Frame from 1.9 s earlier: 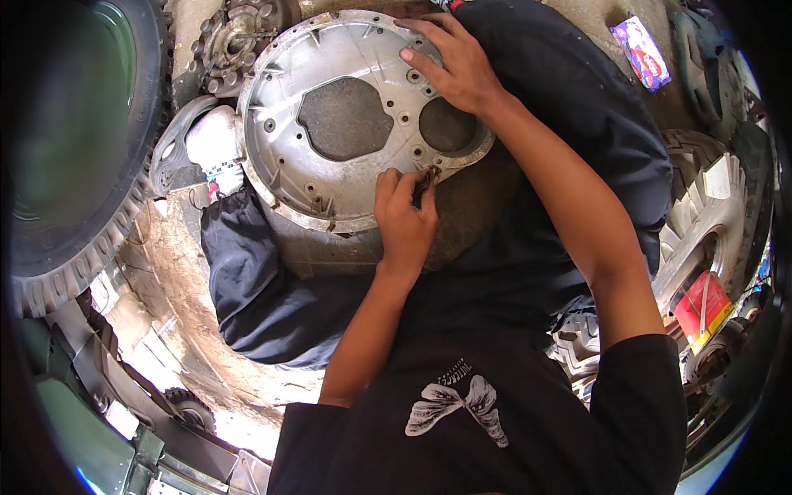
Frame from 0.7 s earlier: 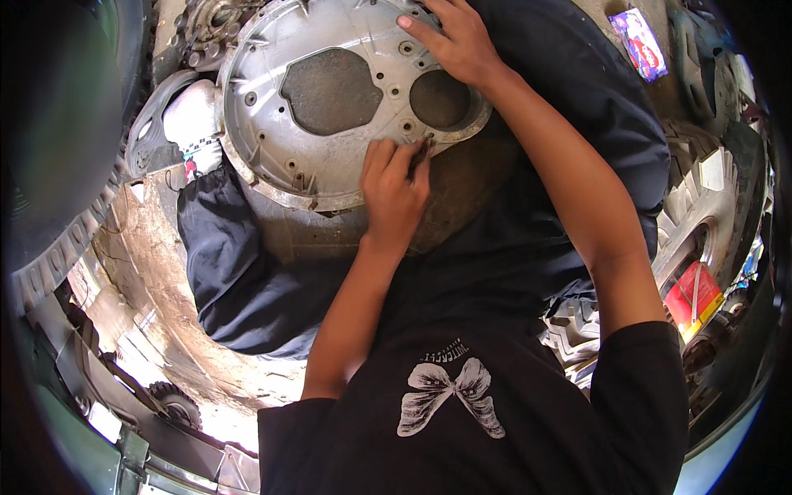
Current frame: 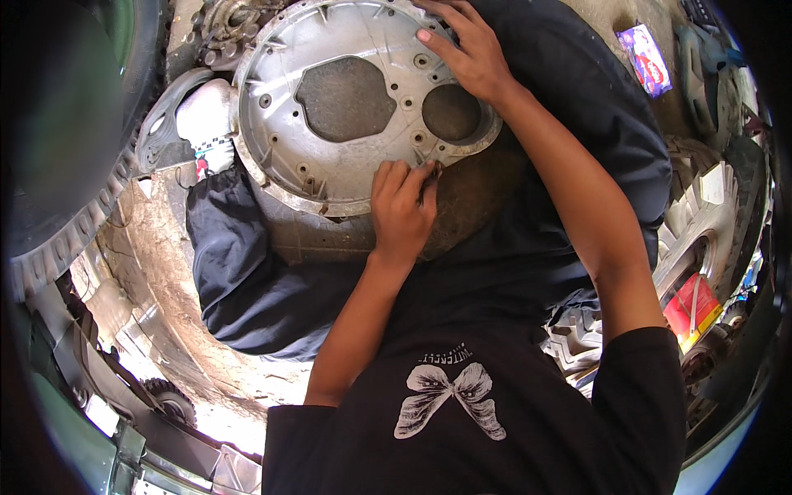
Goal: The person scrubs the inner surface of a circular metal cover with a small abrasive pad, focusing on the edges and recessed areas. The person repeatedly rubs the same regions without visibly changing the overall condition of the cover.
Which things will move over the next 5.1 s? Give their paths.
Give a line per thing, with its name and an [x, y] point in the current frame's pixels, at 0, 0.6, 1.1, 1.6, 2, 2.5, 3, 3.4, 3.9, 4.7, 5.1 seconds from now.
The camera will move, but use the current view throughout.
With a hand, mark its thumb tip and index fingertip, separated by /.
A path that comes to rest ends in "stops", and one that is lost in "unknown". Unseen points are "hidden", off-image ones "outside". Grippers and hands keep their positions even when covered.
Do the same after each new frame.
small dark abrasive pad: [431, 177] [451, 150] [439, 162] [454, 148] [448, 162] [448, 144] [440, 169] [448, 161] [449, 151] [444, 158] [443, 139]
left hand: [435, 172]/[434, 162] [450, 158]/[450, 148] [443, 161]/[440, 153] [455, 151]/[452, 143] [449, 159]/[447, 152] [449, 158]/[444, 151] [444, 163]/[441, 157] [448, 158]/[446, 151] [450, 153]/[449, 147] [446, 157]/[441, 155] [449, 146]/[441, 143]

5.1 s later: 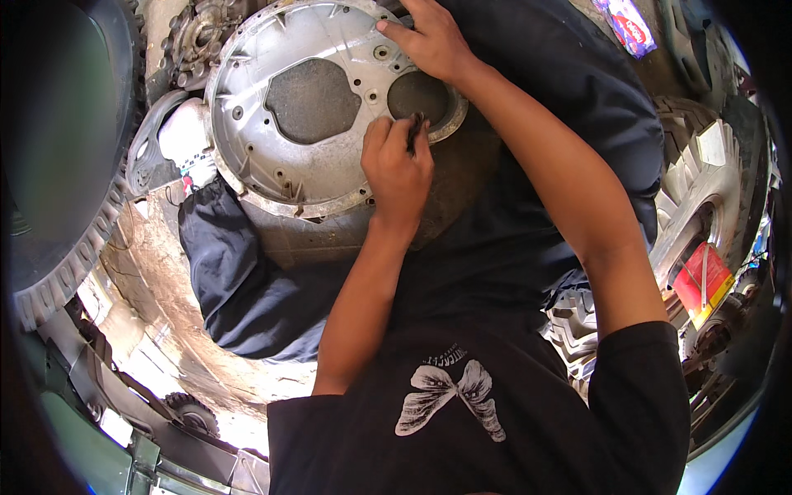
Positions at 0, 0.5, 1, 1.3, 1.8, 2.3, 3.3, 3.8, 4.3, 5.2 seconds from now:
small dark abrasive pad: [416, 127] [413, 151] [418, 129] [421, 135] [424, 153] [422, 128] [427, 130] [432, 151] [436, 126] [430, 155]
left hand: [423, 133]/[413, 131] [418, 146]/[408, 144] [422, 132]/[412, 128] [423, 136]/[418, 136] [427, 144]/[422, 142] [428, 133]/[419, 128] [433, 135]/[428, 134] [432, 150]/[430, 141] [437, 136]/[433, 129] [430, 155]/[426, 148]

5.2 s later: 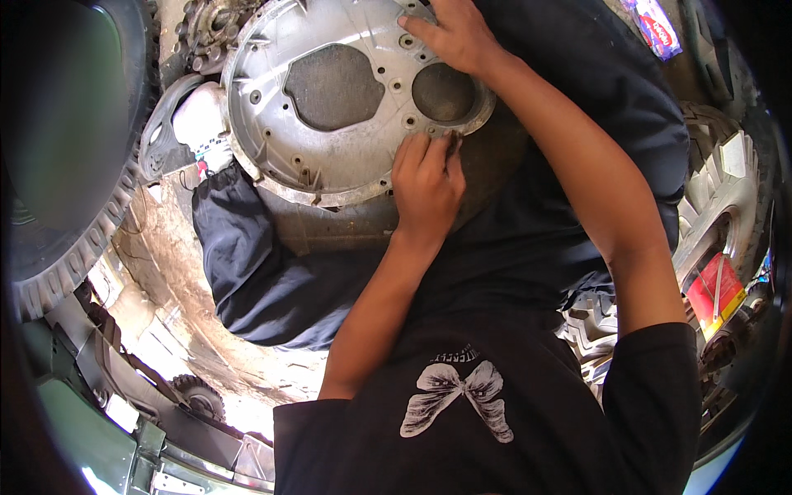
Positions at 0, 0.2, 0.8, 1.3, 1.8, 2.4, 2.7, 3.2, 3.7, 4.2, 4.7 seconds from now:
small dark abrasive pad: [453, 145] [456, 125] [458, 143] [439, 135] [442, 135] [442, 135] [459, 128] [441, 134] [462, 128] [446, 140] [454, 131]
left hand: [453, 145]/[450, 138] [458, 128]/[452, 124] [455, 147]/[451, 141] [436, 142]/[432, 126] [441, 140]/[445, 124] [439, 141]/[447, 126] [446, 139]/[456, 122] [431, 141]/[442, 125] [443, 138]/[455, 122] [435, 149]/[448, 130] [447, 142]/[452, 124]

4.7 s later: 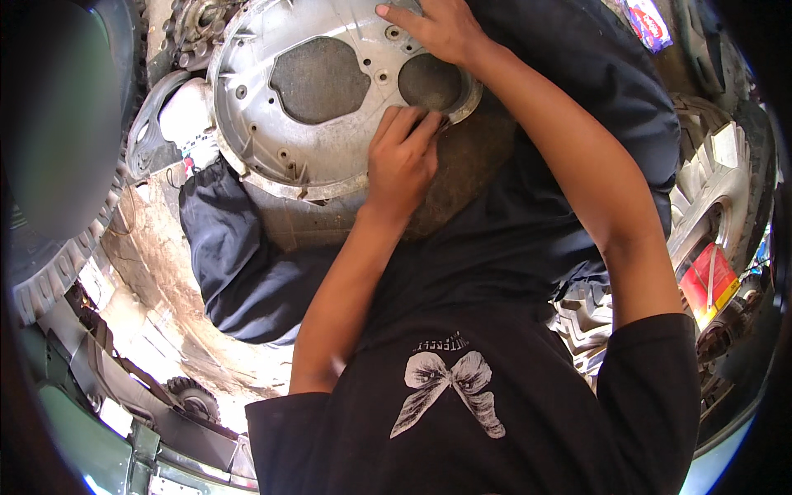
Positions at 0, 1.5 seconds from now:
small dark abrasive pad: [442, 124] [458, 116]

